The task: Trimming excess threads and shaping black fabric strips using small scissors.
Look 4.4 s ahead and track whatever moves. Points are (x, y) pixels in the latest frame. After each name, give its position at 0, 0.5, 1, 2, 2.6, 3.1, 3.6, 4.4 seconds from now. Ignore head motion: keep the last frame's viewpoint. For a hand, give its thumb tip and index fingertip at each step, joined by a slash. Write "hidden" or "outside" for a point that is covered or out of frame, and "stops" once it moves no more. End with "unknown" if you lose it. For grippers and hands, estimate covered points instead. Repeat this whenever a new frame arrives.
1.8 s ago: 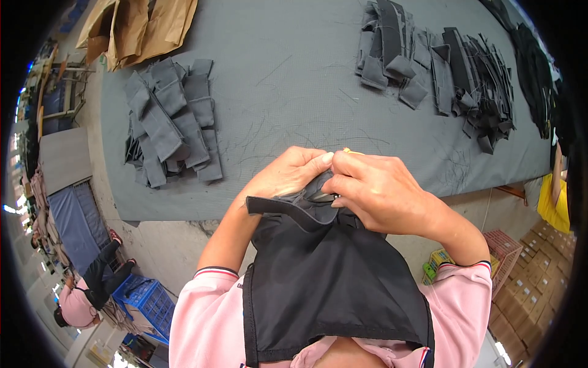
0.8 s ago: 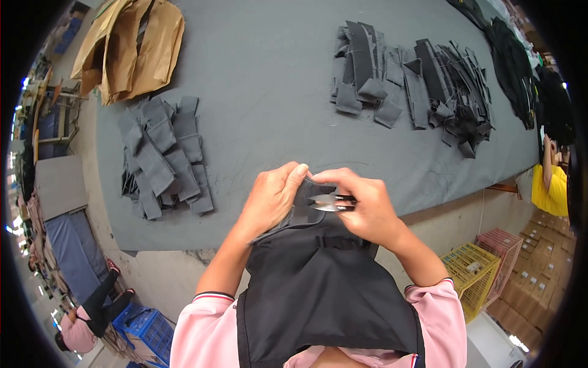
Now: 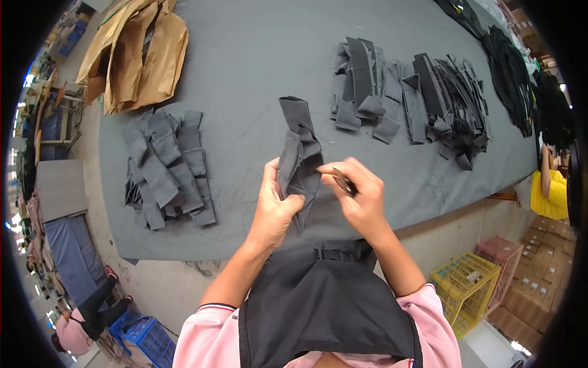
dark gray fabric strip with loop: (300, 161) (290, 154) (288, 159) (293, 150) (290, 152) (296, 151) (284, 152) (276, 148)
small black thread snips: (344, 182) (324, 197) (322, 199) (330, 193) (331, 194) (332, 198) (328, 206) (328, 207)
left hand: (303, 198)/(295, 156) (301, 188)/(285, 153) (299, 191)/(283, 158) (309, 183)/(301, 153) (312, 178)/(306, 156) (312, 178)/(315, 169) (293, 170)/(305, 159) (260, 152)/(290, 143)
right hand: (326, 185)/(327, 168) (326, 206)/(327, 185) (328, 208)/(327, 191) (316, 190)/(324, 187) (315, 192)/(322, 186) (311, 197)/(318, 195) (308, 205)/(316, 205) (318, 211)/(327, 193)

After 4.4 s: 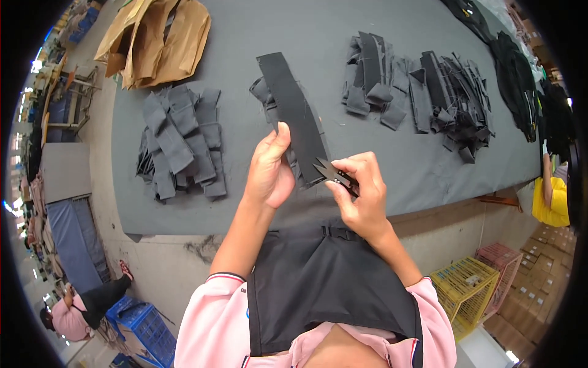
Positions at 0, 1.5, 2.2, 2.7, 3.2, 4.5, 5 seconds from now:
dark gray fabric strip with loop: (292, 120) (305, 127) (307, 137) (311, 142) (299, 143) (312, 145) (323, 149)
small black thread snips: (338, 177) (332, 171) (353, 176) (349, 178) (349, 185) (318, 184) (345, 192)
left hand: (277, 121)/(305, 117) (295, 139)/(310, 140) (286, 136)/(310, 136) (290, 140)/(312, 142) (296, 152)/(311, 152) (300, 146)/(323, 151) (305, 153)/(317, 154)
right hand: (328, 181)/(338, 163) (332, 175)/(336, 164) (346, 179)/(352, 165) (341, 179)/(348, 166) (337, 186)/(344, 173) (320, 193)/(324, 177) (321, 190)/(328, 172)

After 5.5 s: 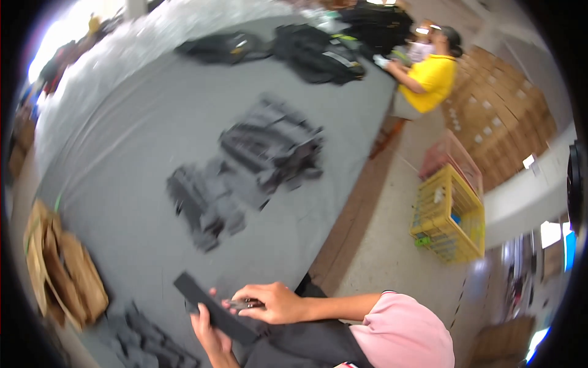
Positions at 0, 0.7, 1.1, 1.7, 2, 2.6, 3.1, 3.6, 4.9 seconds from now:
dark gray fabric strip with loop: (215, 310) (230, 307) (227, 296) (225, 304) (224, 305) (225, 305) (230, 303) (236, 309) (238, 325)
small black thread snips: (244, 305) (241, 291) (253, 279) (245, 285) (250, 284) (241, 288) (237, 285) (235, 264) (243, 277)
left hand: (199, 303)/(204, 293) (216, 306)/(231, 297) (206, 293)/(224, 282) (204, 303)/(226, 292) (204, 303)/(225, 293) (208, 301)/(227, 290) (217, 301)/(231, 289) (212, 293)/(224, 272) (228, 301)/(242, 288)
right hand: (242, 313)/(236, 298) (231, 299)/(234, 295) (246, 285)/(240, 269) (246, 287)/(237, 278) (247, 288)/(240, 278) (241, 288)/(232, 281) (238, 288)/(229, 282) (228, 276)/(229, 267) (254, 274)/(239, 273)

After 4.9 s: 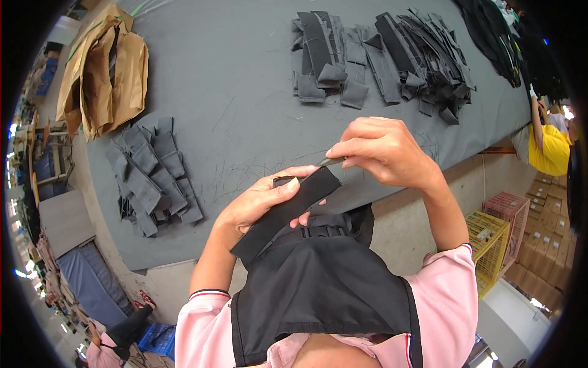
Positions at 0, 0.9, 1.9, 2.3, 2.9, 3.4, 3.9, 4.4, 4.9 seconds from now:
dark gray fabric strip with loop: (287, 212) (290, 182) (297, 176) (292, 177) (292, 175) (292, 174) (290, 183) (287, 186) (287, 187)
small black thread snips: (336, 160) (355, 160) (330, 122) (324, 168) (310, 168) (324, 170) (323, 169) (324, 179) (322, 196)
left hand: (300, 178)/(317, 171) (306, 188)/(304, 158) (303, 175)/(304, 157) (302, 171)/(299, 159) (302, 174)/(303, 164) (301, 175)/(302, 165) (303, 182)/(300, 168) (281, 173)/(290, 168) (285, 180)/(286, 160)
right hand: (349, 165)/(337, 153) (350, 167)/(346, 153) (318, 130)/(322, 128) (321, 173)/(326, 158) (311, 173)/(312, 159) (319, 172)/(323, 157) (305, 175)/(307, 162) (310, 185)/(313, 174) (316, 201)/(317, 190)

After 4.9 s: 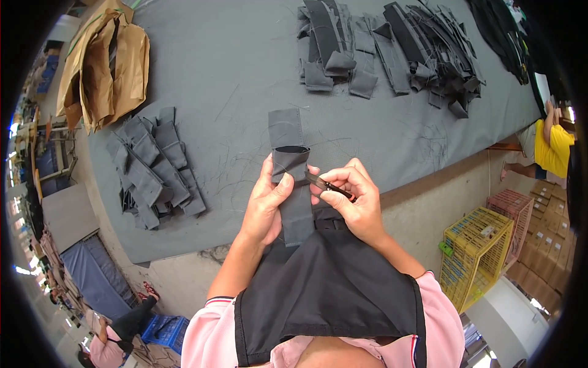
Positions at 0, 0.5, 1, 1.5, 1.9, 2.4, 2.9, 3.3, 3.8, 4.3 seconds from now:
dark gray fabric strip with loop: (293, 177) (297, 171) (318, 161) (321, 147) (299, 139) (311, 141) (305, 147) (309, 155) (312, 158) (309, 163)
small black thread snips: (329, 187) (334, 181) (321, 187) (312, 187) (328, 179) (363, 172) (334, 165) (339, 163) (327, 169) (364, 160)
left hand: (291, 170)/(292, 149) (295, 171)/(292, 147) (311, 185)/(323, 174) (305, 156)/(321, 166) (298, 157)/(298, 133) (312, 144)/(311, 119) (303, 145)/(299, 119) (311, 154)/(303, 128) (312, 170)/(307, 137) (307, 173)/(308, 143)
right hand: (323, 192)/(324, 180) (324, 185)/(324, 178) (326, 184)/(329, 180) (322, 179)/(323, 182) (316, 185)/(324, 166) (345, 160)/(350, 141) (332, 174)/(343, 162) (335, 167)/(344, 157) (329, 173)/(333, 163) (353, 165)/(366, 149)

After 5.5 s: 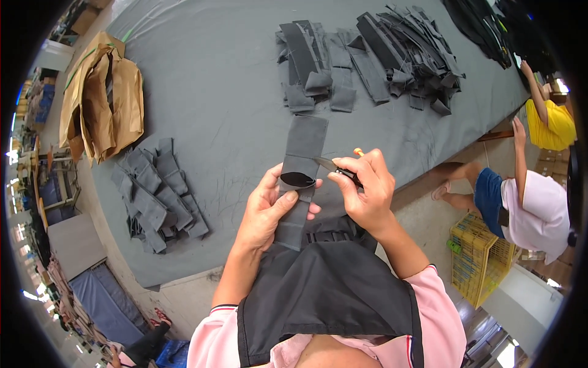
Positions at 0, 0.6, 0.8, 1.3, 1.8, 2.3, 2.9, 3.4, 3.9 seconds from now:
dark gray fabric strip with loop: (298, 180) (305, 181) (308, 183) (305, 184) (286, 176) (287, 177) (289, 173) (281, 170) (285, 180)
small black thread snips: (340, 171) (314, 167) (318, 168) (328, 168) (337, 170) (382, 169) (421, 154) (344, 170) (330, 162)
left hand: (299, 190)/(299, 162) (304, 196)/(297, 164) (307, 199)/(300, 166) (304, 194)/(304, 167) (282, 177)/(294, 165) (284, 176)/(294, 166) (286, 186)/(282, 166) (268, 169)/(289, 161) (262, 166)/(298, 173)
right hand: (333, 173)/(340, 162) (333, 178)/(321, 161) (334, 179)/(324, 160) (330, 170)/(328, 156) (329, 177)/(332, 162) (351, 178)/(357, 180) (393, 162)/(395, 167) (320, 171)/(317, 165) (311, 169)/(316, 172)

